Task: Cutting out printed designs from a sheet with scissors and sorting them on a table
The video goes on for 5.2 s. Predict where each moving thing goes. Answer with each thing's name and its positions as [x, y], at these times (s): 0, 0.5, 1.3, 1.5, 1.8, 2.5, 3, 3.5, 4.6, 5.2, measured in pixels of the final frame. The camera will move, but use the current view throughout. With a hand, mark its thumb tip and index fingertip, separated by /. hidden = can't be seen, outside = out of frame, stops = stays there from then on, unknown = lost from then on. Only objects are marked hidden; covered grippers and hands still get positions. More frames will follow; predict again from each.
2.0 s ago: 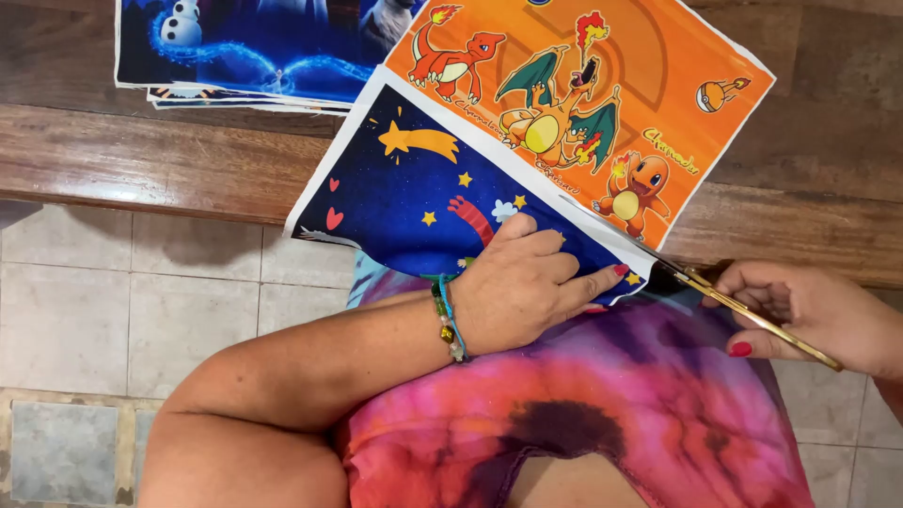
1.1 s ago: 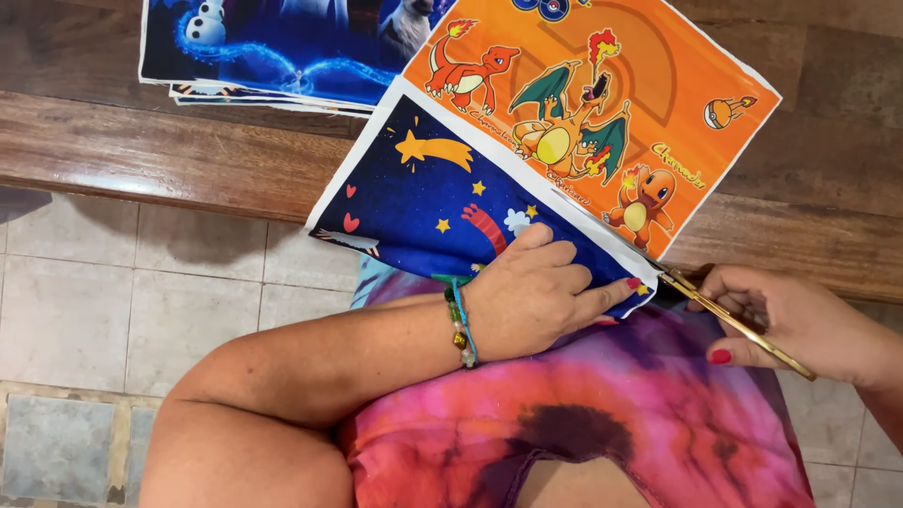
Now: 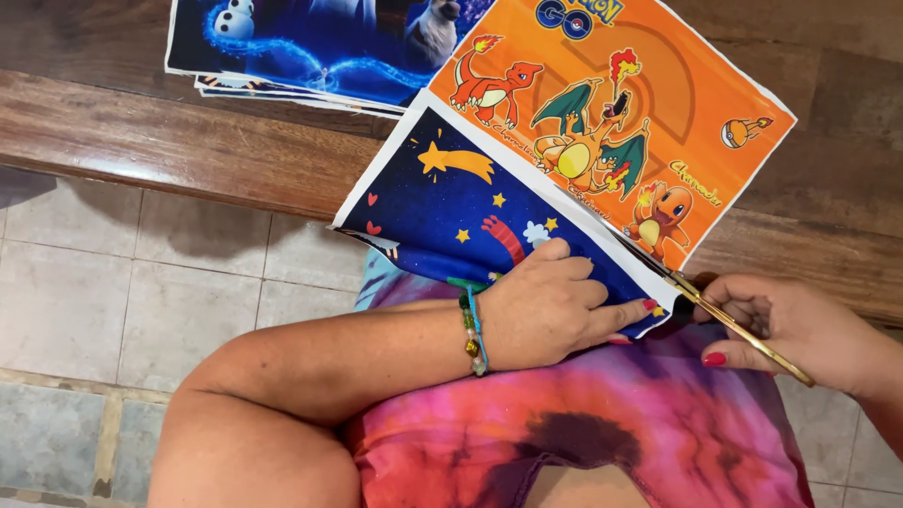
gold-handled scissors: [683, 286] [682, 275] [684, 267] [684, 264] [683, 258] [679, 242] [673, 234] [664, 223] [657, 208] [654, 201]
blue Little Prince print: [497, 233] [510, 234] [518, 236] [520, 237] [524, 237] [528, 235] [533, 233] [537, 234] [551, 237] [554, 238]
left hand: [626, 338]/[650, 307] [635, 333]/[657, 308] [640, 329]/[661, 301] [642, 331]/[664, 301] [631, 316]/[671, 301] [638, 314]/[675, 301] [644, 313]/[676, 300] [654, 325]/[676, 303] [669, 330]/[685, 306] [673, 329]/[690, 310]
right hand: [704, 359]/[699, 325] [704, 343]/[696, 316] [708, 327]/[702, 307] [711, 330]/[706, 313] [712, 326]/[701, 295] [710, 312]/[699, 277] [703, 301]/[694, 273] [690, 286]/[682, 262] [685, 274]/[673, 239] [687, 272]/[672, 235]

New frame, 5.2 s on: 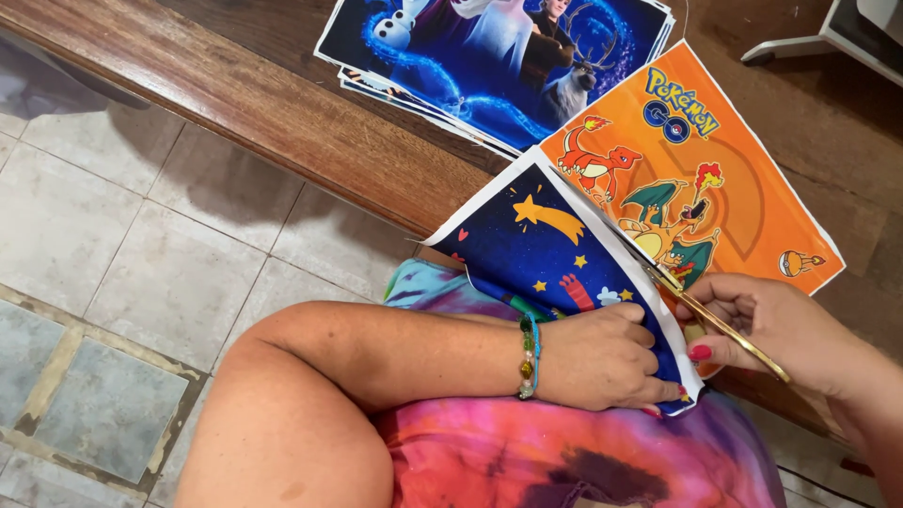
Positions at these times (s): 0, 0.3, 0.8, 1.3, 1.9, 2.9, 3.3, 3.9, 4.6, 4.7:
gold-handled scissors: [670, 281] [666, 272] [671, 264] [666, 248] [671, 242] [655, 228] [652, 222] [645, 213] [640, 200] [637, 196]
blue Little Prince print: [569, 288] [571, 288] [576, 288] [580, 286] [582, 284] [586, 279] stops
right hand: [685, 355]/[678, 317] [681, 342]/[672, 305] [689, 338]/[682, 294] [691, 317]/[679, 269] [694, 309]/[687, 276] [671, 291]/[671, 267] [667, 288]/[667, 265] [664, 277]/[659, 249] [655, 264]/[652, 236] [652, 260]/[648, 232]

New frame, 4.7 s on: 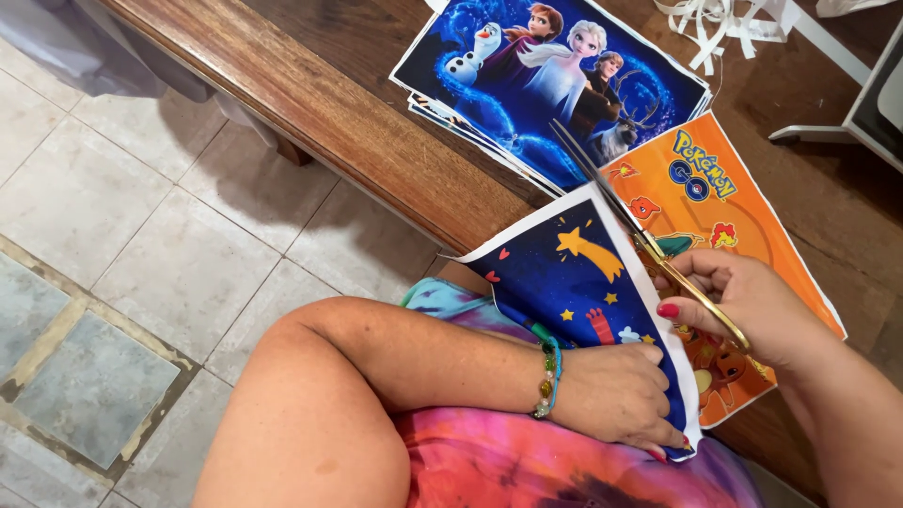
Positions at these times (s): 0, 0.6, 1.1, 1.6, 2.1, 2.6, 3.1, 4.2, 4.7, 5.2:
gold-handled scissors: [652, 248] [702, 249] [737, 249] [737, 249] [737, 249] [737, 249] [737, 249] [737, 249] [737, 249] [813, 347]
orange Pokémon Go print: [715, 243] [715, 243] [598, 235] [568, 207] [457, 92] stops
blue Little Prince print: [590, 319] [412, 310] [343, 170] [330, 164] [259, 112] [265, 112] [464, 253] [821, 415] [624, 331] [657, 312]
left hand: [664, 458]/[681, 445] [449, 253]/[446, 274] [498, 159]/[463, 126] [452, 125]/[449, 112] [329, 40]/[336, 32] [339, 36]/[341, 8] [498, 170]/[507, 155] outside [600, 352]/[647, 313] [619, 227]/[600, 189]
right hand: [660, 312]/[658, 285] [736, 375]/[753, 346] [677, 291]/[723, 283] [694, 232]/[692, 218] [571, 82]/[576, 80] [515, 94]/[555, 55] [550, 187]/[507, 163] [718, 217]/[681, 205] [812, 415]/[836, 391] [781, 416]/[816, 394]

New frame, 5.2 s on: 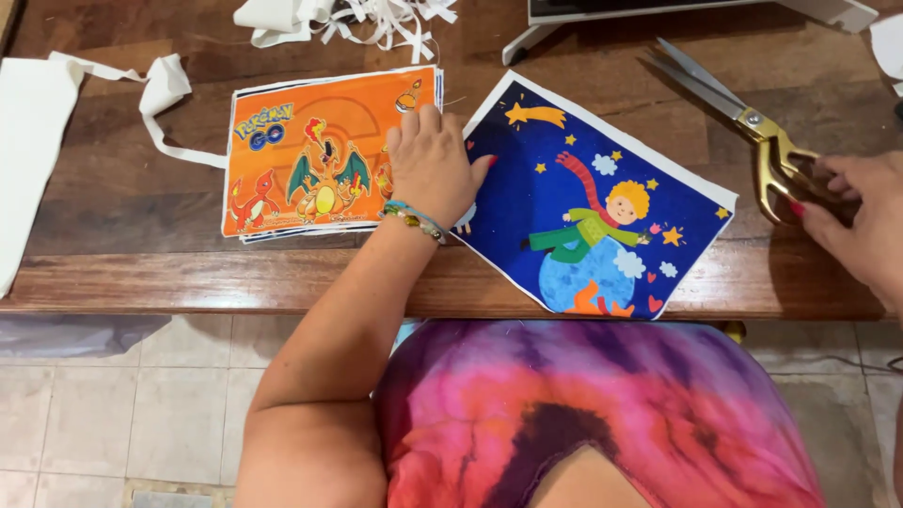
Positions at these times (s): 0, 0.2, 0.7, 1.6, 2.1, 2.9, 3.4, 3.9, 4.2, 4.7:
gold-handled scissors: [758, 126] [788, 164] [839, 240] [840, 348] [863, 352] [782, 302] [782, 297] [781, 298] [782, 302] [785, 304]
blue Little Prince print: [586, 205] [583, 208] [565, 197] [576, 200] [575, 195] [565, 212] stops
left hand: [495, 159]/[451, 142] [476, 153]/[466, 146] [583, 352]/[641, 281] [613, 325]/[649, 296] [603, 298]/[632, 280] [598, 302]/[599, 231] [594, 309]/[600, 233] [602, 318]/[620, 236] [631, 329]/[670, 272] [627, 321]/[670, 275]
right hand: [803, 208]/[819, 163] [818, 247]/[832, 198] [827, 328]/[832, 306] outside/[841, 401] outside/[875, 429] [845, 393]/[810, 353] [843, 390]/[801, 347] [844, 389]/[799, 350] [826, 386]/[794, 347] [836, 388]/[791, 349]

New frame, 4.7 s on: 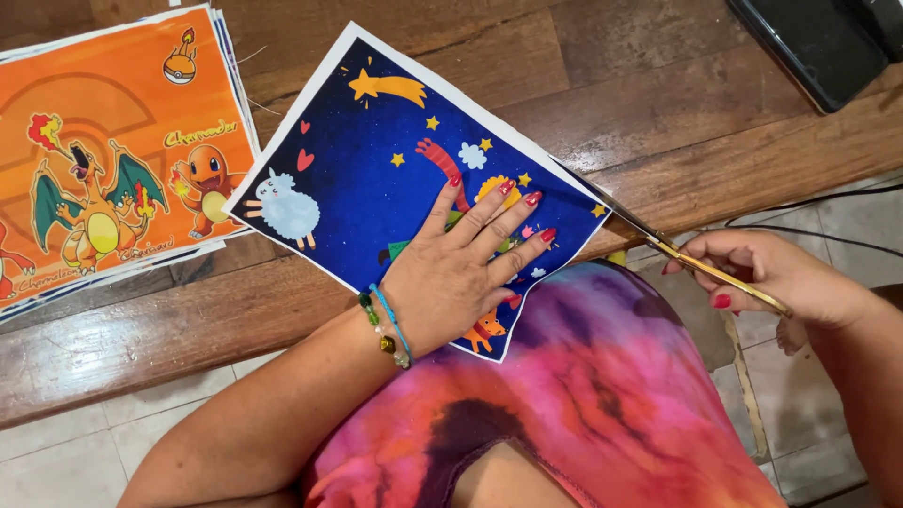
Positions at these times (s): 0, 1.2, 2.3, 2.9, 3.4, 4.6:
gold-handled scissors: [663, 247] [662, 243] [662, 244] [648, 239] [652, 243] [643, 247]
left hand: [517, 298]/[549, 239] [522, 296]/[554, 242] [522, 314]/[554, 243] [513, 319]/[555, 249] [510, 322]/[553, 254] [513, 323]/[557, 262]
right hand: [712, 308]/[669, 272] [695, 307]/[674, 273] [688, 307]/[679, 281] [675, 306]/[667, 273] [677, 307]/[670, 273] [659, 310]/[656, 277]

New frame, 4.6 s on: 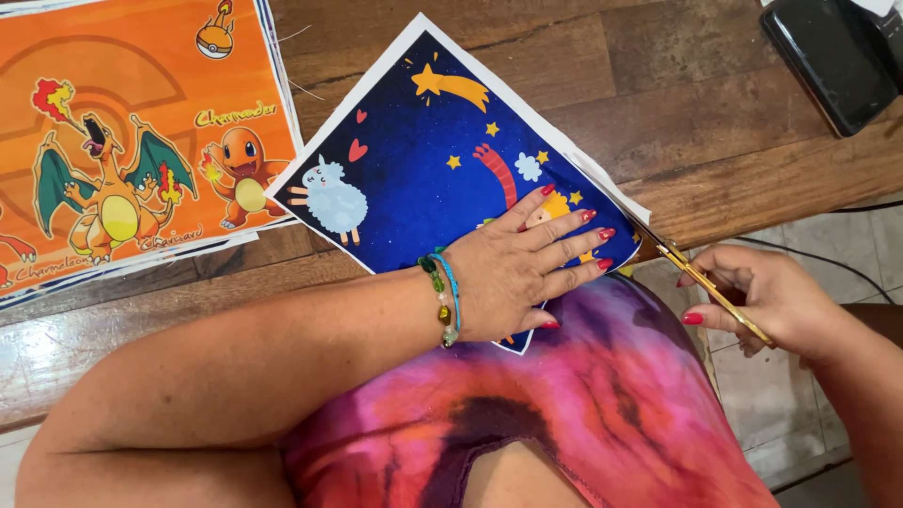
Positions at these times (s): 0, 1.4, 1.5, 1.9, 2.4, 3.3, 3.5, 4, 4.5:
gold-handled scissors: [673, 255] [669, 260] [668, 259] [659, 252] [661, 252] [663, 257] [687, 258] [725, 283] [723, 294]
blue Little Prince print: [460, 189] [471, 190] [471, 189] [476, 189] [477, 191] [480, 190] [492, 192] [515, 202] [512, 202]
left hand: [554, 327]/[603, 268] [554, 329]/[607, 278] [555, 328]/[607, 278] [558, 326]/[608, 281] [559, 326]/[608, 282] [567, 325]/[617, 275] [610, 315]/[655, 276] [638, 309]/[674, 266] [634, 302]/[681, 278]
right hand: [689, 317]/[684, 285] [685, 327]/[683, 296] [684, 328]/[681, 294] [671, 318]/[672, 284] [676, 321]/[674, 286] [680, 316]/[674, 297] [716, 315]/[703, 312] [786, 333]/[730, 330] [770, 344]/[729, 347]

